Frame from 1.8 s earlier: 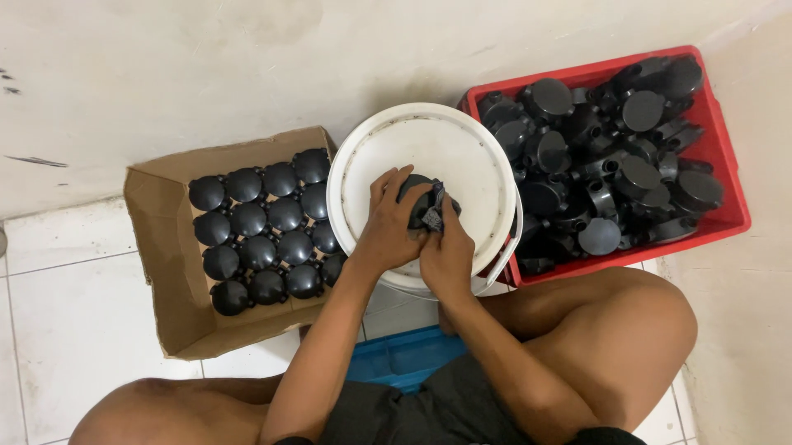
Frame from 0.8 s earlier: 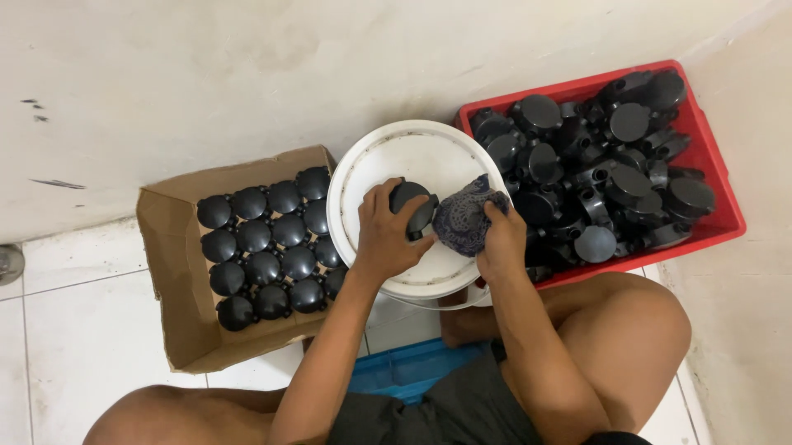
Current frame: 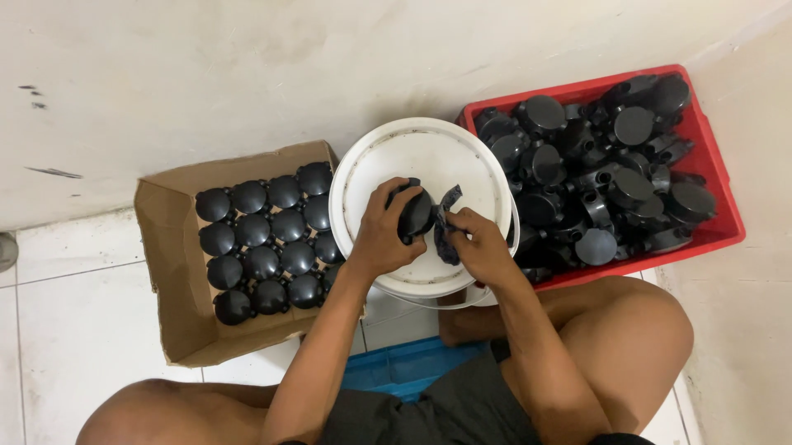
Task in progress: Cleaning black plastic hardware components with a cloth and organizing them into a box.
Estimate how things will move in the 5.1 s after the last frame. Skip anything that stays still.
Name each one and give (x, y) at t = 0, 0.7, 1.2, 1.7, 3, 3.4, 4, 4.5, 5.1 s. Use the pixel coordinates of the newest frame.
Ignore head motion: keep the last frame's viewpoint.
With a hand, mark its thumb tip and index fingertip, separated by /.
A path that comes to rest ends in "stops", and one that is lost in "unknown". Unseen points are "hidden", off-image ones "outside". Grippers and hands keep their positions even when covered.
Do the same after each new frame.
blue patterned cloth: (447, 225) (444, 233) (442, 245) (442, 193) (440, 202) stops
left hand: (417, 235)/(420, 190) (422, 235)/(426, 201) (421, 236)/(429, 204) (417, 242)/(432, 188) stops
right hand: (452, 231)/(437, 221) (460, 239)/(448, 244) (458, 241)/(444, 240) (446, 216)/(440, 204) (437, 221)/(457, 182) (434, 230)/(450, 186) (433, 227)/(453, 184) (432, 225)/(451, 184) (435, 224)/(445, 186)

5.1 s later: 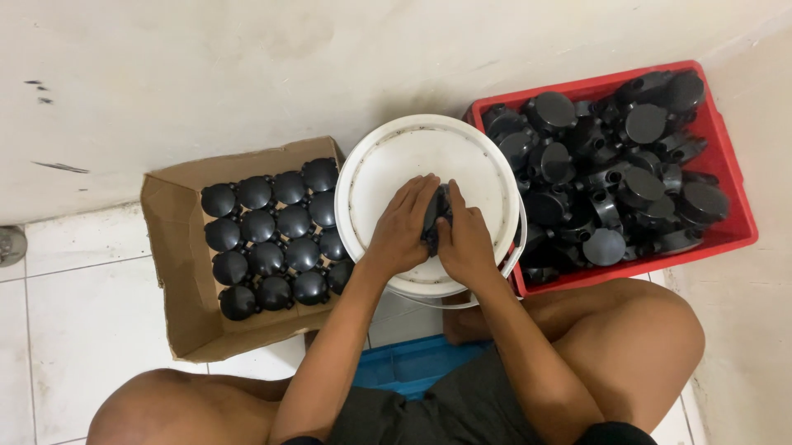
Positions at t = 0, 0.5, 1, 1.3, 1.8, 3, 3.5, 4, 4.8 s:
blue patterned cloth: (445, 204) (451, 204) (443, 180) (472, 206) (476, 220) (495, 203) (466, 203) (504, 186) (468, 203)
left hand: (424, 233)/(437, 179) (426, 242)/(439, 187) (435, 232)/(439, 191) (435, 250)/(448, 189) (444, 233)/(447, 190) (446, 230)/(446, 188) (446, 230)/(446, 188) (444, 231)/(445, 189) (451, 247)/(447, 189)
right hand: (443, 221)/(453, 183) (458, 225)/(464, 186) (452, 196)/(449, 178) (462, 203)/(468, 180) (494, 209)/(485, 186) (509, 200)/(503, 189) (452, 227)/(466, 199) (540, 197)/(536, 184) (459, 218)/(463, 186)

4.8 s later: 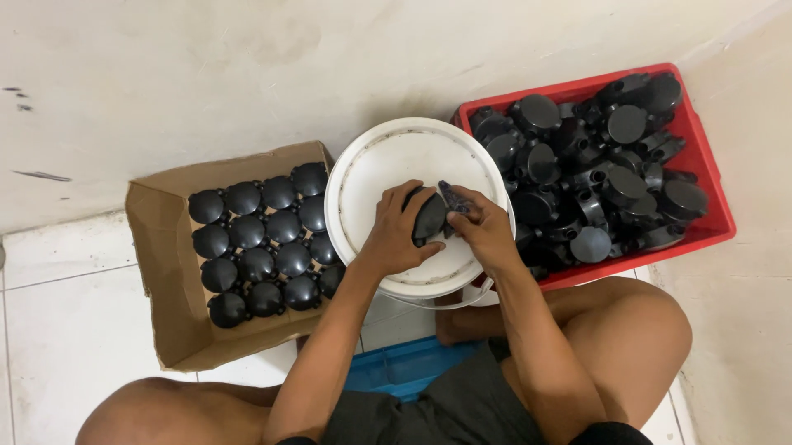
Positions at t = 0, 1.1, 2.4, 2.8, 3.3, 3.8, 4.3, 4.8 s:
black round plastic junction box: (426, 214) (431, 196) (429, 200) (431, 203) (431, 203) (435, 202) (432, 201) (422, 202)
blue patterned cloth: (457, 203) (447, 191) (458, 195) (430, 205) (420, 209) (417, 207) (415, 198) (426, 183)
left hand: (440, 247)/(435, 189) (431, 221)/(430, 189) (416, 205)/(407, 169) (437, 232)/(416, 171) (429, 228)/(414, 171) (429, 225)/(416, 174) (427, 226)/(413, 170) (435, 232)/(421, 176)
right hand: (448, 218)/(452, 186) (459, 200)/(458, 176) (470, 213)/(464, 193) (442, 234)/(434, 213) (428, 237)/(422, 217) (426, 230)/(421, 213) (424, 224)/(420, 204) (430, 211)/(429, 188)

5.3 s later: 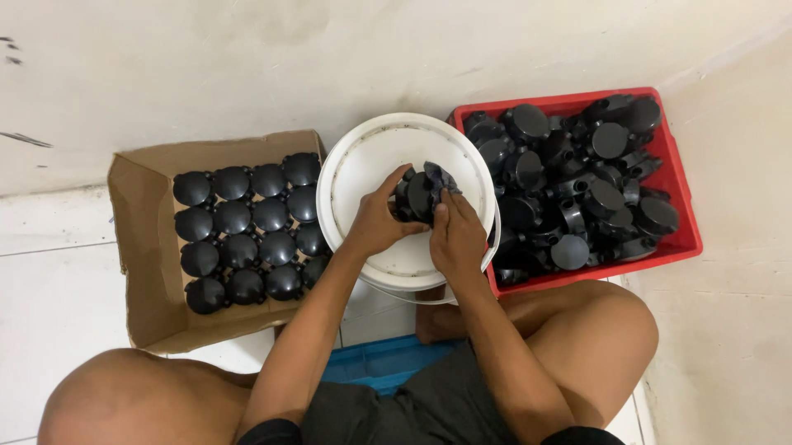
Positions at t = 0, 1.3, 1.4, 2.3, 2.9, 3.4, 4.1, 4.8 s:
black round plastic junction box: (420, 197) (259, 181) (255, 193) (309, 237) (314, 237) (313, 237) hidden hidden
blue patterned cloth: (441, 180) (474, 185) stops
left hand: (428, 228)/(411, 166) (239, 181)/(219, 163) (241, 189)/(223, 178) (301, 237)/(290, 235) (304, 238)/(293, 242) (298, 242)/(292, 243) (276, 219)/(273, 205) (542, 153)/(550, 125)
right hand: (444, 205)/(443, 188) (271, 219)/(281, 202) (262, 232)/(272, 216) (290, 241)/(315, 237) (296, 244)/(306, 232) (296, 244)/(306, 231) (273, 229)/(276, 207) (540, 180)/(540, 136)

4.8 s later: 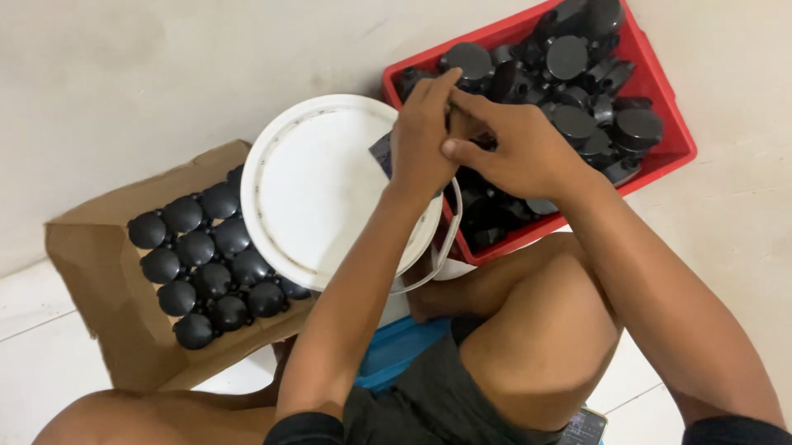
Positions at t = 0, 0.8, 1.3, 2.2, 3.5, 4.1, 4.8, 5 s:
blue patterned cloth: (384, 153) (384, 153) (384, 153) (384, 153) (384, 153) (408, 132) (325, 187) (338, 211)
black round plastic junction box: hidden (520, 178) (520, 175) (540, 120) (334, 204) (328, 206) (318, 207) (334, 201)
left hand: (456, 106)/(457, 70) (513, 185)/(492, 168) (519, 184)/(492, 165) (513, 167)/(492, 115) (310, 207)/(303, 207) (349, 244)/(283, 169) (327, 234)/(287, 162) (325, 231)/(287, 163)
right hand: (449, 145)/(443, 89) (523, 190)/(532, 165) (517, 199)/(540, 168) (571, 144)/(577, 145) (361, 197)/(367, 192) (394, 155)/(408, 150) (309, 241)/(301, 195) (325, 266)/(318, 221)

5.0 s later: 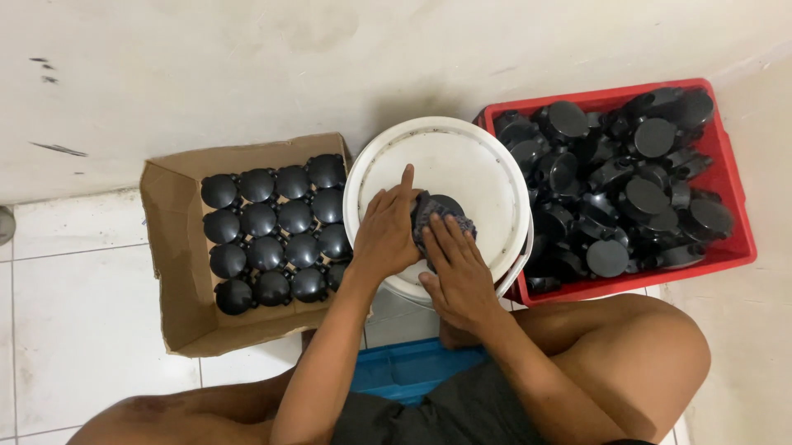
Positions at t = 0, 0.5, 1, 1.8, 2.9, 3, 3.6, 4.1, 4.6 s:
blue patterned cloth: (441, 224) (443, 219) (440, 217) (442, 202) (445, 215) (450, 223) (453, 237) (448, 199) (451, 199)
left hand: (419, 238)/(408, 169) (424, 244)/(407, 169) (423, 238)/(410, 169) (417, 238)/(412, 170) (429, 247)/(417, 170) (429, 250)/(418, 171) (433, 244)/(416, 168) (422, 237)/(417, 170) (426, 239)/(428, 183)
right hand: (418, 272)/(422, 229) (423, 265)/(424, 226) (410, 267)/(411, 225) (409, 236)/(417, 199) (444, 232)/(455, 197) (450, 244)/(463, 209) (461, 253)/(472, 220) (416, 237)/(419, 195) (420, 230)/(434, 188)

